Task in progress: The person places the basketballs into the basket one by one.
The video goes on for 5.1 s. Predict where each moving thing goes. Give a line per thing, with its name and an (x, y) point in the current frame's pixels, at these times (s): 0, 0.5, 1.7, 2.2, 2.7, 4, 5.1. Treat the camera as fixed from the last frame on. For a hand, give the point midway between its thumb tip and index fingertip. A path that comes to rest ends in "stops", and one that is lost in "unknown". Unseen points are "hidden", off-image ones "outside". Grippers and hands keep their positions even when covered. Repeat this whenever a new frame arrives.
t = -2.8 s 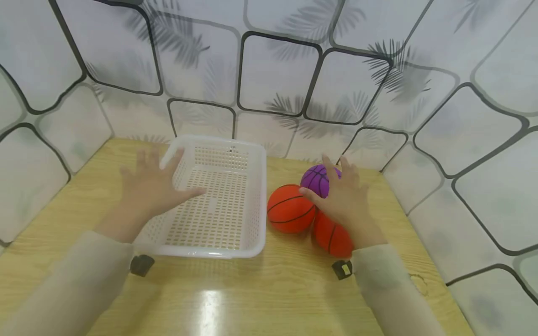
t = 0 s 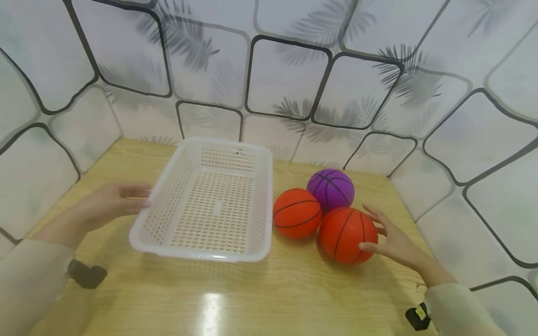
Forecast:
orange toy basketball: (348, 235) (348, 236) (363, 207) (334, 184) (293, 172) (213, 152) (208, 161)
right hand: (361, 224) (358, 230) (376, 205) (351, 182) (309, 169) (226, 146) (214, 154)

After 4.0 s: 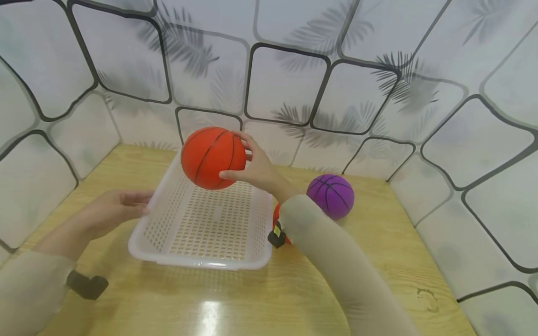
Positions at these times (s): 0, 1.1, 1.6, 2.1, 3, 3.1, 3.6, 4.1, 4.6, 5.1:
orange toy basketball: (214, 158) (208, 167) (207, 174) stops
right hand: (226, 151) (214, 159) (212, 166) (212, 166) (228, 153) (231, 153) (253, 155) (286, 155) (314, 154) (334, 163)

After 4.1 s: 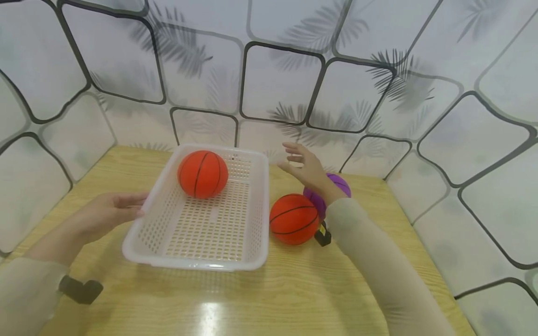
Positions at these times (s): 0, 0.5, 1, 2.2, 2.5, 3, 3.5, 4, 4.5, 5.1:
purple toy basketball: (330, 193) (330, 193) (330, 193) (328, 196) (330, 195) (334, 179) (323, 161) (300, 156) (268, 162) (227, 179)
right hand: (281, 154) (310, 153) (330, 162) (334, 189) (337, 187) (343, 172) (333, 154) (310, 149) (279, 154) (239, 168)

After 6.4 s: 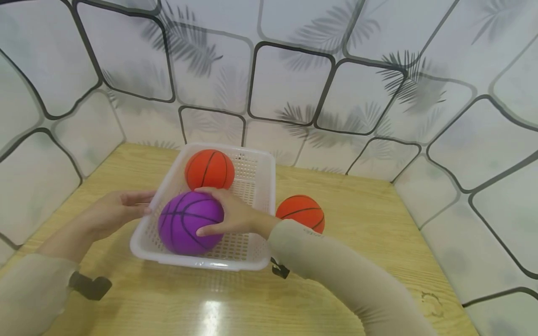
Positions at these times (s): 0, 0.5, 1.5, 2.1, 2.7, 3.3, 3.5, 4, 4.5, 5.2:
orange toy basketball: (301, 216) (301, 216) (301, 216) (301, 216) (301, 216) (301, 216) (301, 216) (308, 221) (308, 221) (320, 203)
right hand: (197, 211) (194, 214) (212, 191) (249, 172) (286, 169) (304, 188) (306, 196) (309, 210) (309, 212) (321, 194)

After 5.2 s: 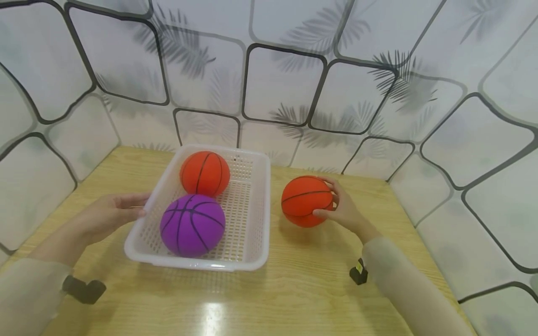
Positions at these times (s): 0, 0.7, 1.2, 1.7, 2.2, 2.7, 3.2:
orange toy basketball: (307, 201) (286, 178) (259, 176) (243, 180) (237, 183) (232, 186) (233, 193)
right hand: (315, 194) (296, 170) (268, 168) (249, 171) (239, 175) (237, 181) (243, 187)

